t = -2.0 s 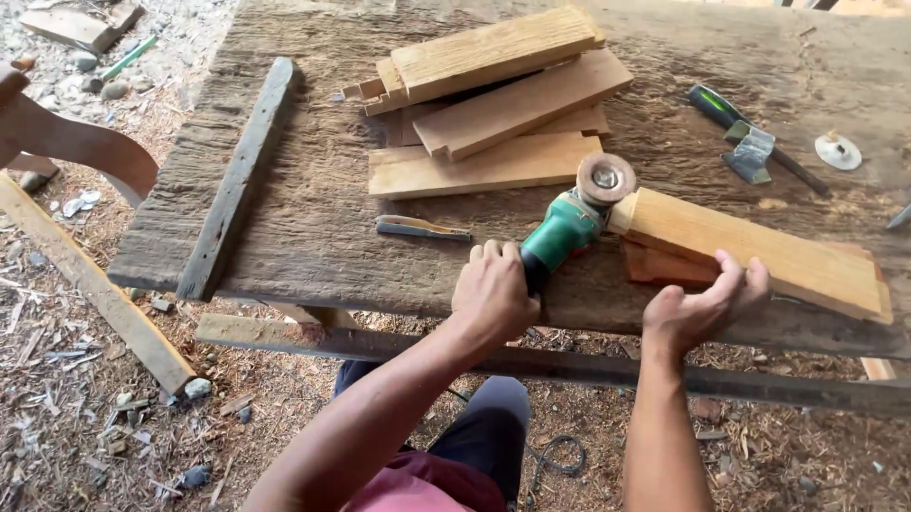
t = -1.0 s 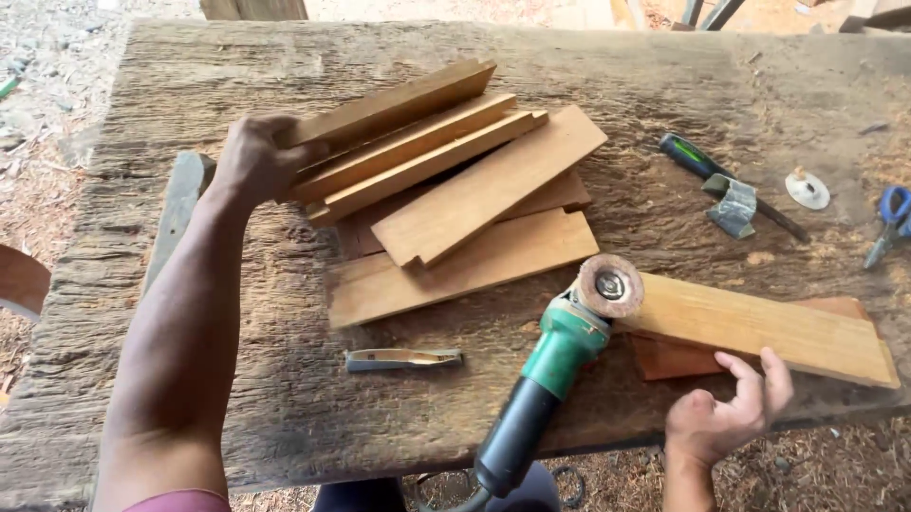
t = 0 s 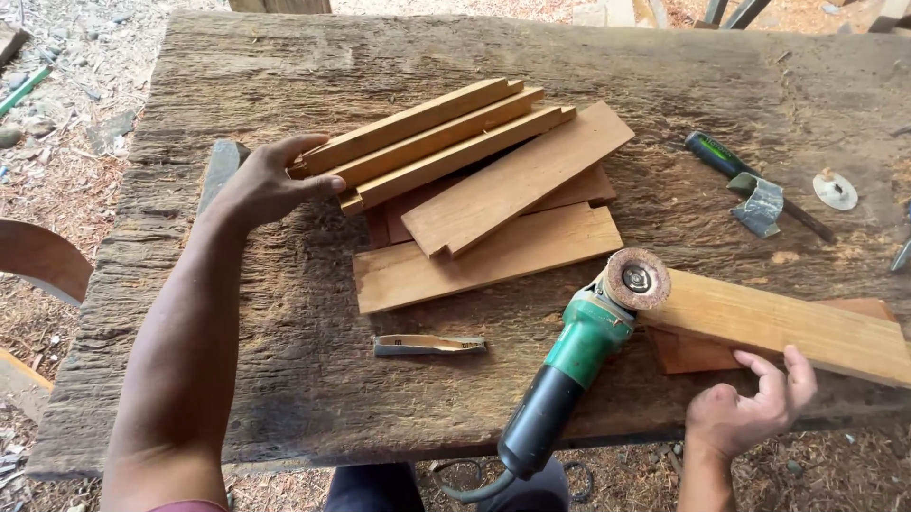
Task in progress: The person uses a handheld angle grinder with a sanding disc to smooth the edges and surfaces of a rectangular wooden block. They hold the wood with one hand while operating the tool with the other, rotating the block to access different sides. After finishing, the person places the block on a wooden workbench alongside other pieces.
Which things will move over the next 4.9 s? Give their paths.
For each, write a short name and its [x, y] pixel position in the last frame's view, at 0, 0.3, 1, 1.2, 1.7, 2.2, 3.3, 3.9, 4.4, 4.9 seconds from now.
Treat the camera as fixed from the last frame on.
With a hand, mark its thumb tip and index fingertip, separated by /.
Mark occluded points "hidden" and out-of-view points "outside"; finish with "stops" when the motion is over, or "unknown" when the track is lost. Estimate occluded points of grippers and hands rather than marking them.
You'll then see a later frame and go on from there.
light wooden plank with notched ends: [406, 125] [391, 86] stops
light wooden plank with notched ends: [430, 142] [407, 117] stops
light wooden plank with notched ends: [458, 158] [458, 158] [459, 151] [464, 158] [423, 180] [430, 186] [436, 167] [432, 124] [413, 139] [413, 139]
reddish-brown wooden plank: [518, 179] [518, 179] [518, 179] [518, 179] [518, 179] [518, 179] [518, 179] [518, 179] [537, 191] [302, 298]
left hand: [343, 185]/[327, 136] [311, 126]/[310, 126] [333, 206]/[368, 174] [378, 224]/[377, 192] [314, 207]/[330, 213] [318, 220]/[335, 237] [365, 207]/[351, 196] [350, 180]/[361, 129] [494, 285]/[480, 207] [228, 413]/[239, 358]
right hand: [723, 395]/[742, 355] [722, 396]/[740, 354] [723, 397]/[740, 354] [737, 370]/[732, 353] [723, 395]/[737, 354] [723, 392]/[735, 355] [726, 399]/[734, 355] [739, 372]/[733, 356] [735, 384]/[734, 364] [731, 402]/[735, 358]

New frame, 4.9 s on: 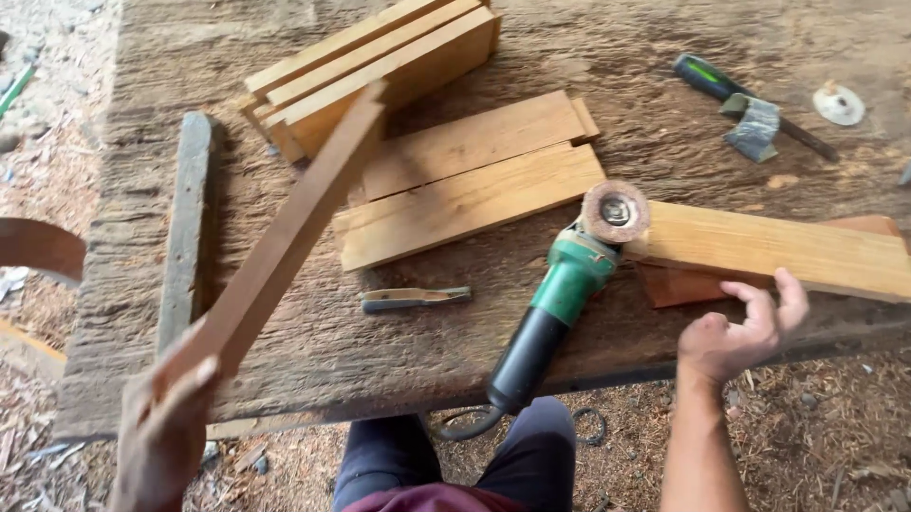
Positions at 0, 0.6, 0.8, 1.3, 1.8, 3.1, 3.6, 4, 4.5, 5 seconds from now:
reddish-brown wooden plank: [278, 256] [228, 319] [208, 316] stops
reddish-brown wooden plank: [470, 144] [470, 144] [470, 144] [475, 139] [482, 135] [454, 133] [471, 182] [471, 183] [287, 282] [266, 299]
left hand: [215, 367]/[227, 320] [236, 445]/[212, 428] [226, 452]/[142, 403] [445, 200]/[403, 146] [408, 184]/[403, 145] [401, 192]/[381, 202] [388, 201]/[376, 192] [365, 237]/[361, 233] [272, 394]/[244, 413] [278, 408]/[215, 364]
right hand: [716, 326]/[726, 285] [724, 310]/[723, 286] [723, 310]/[723, 286] [727, 312]/[727, 285] [734, 307]/[722, 287] [726, 313]/[725, 282] [721, 313]/[721, 287] [729, 308]/[730, 281] [721, 308]/[722, 281] [720, 307]/[720, 285]

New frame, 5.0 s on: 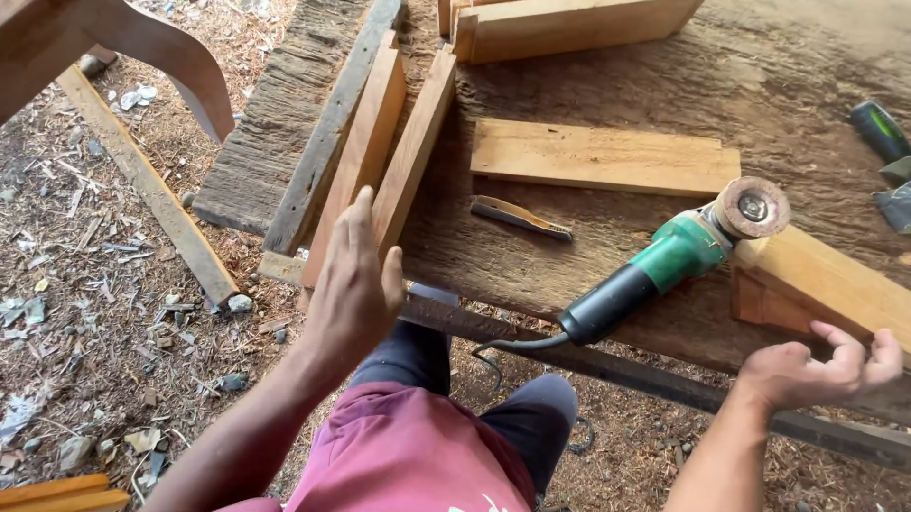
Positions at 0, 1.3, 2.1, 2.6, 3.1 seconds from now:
reddish-brown wooden plank: [408, 164] [403, 188] stops
pale yellow wooden plank: [604, 158] [604, 158] [604, 158] [674, 101] [748, 45]
left hand: [395, 251]/[368, 189] [467, 342]/[467, 320] [573, 207]/[563, 158] [654, 137]/[634, 85] [730, 75]/[740, 21]
right hand: [807, 344]/[816, 325] [817, 378]/[850, 346] [820, 363]/[816, 340] [819, 371]/[820, 345] [816, 372]/[827, 346]

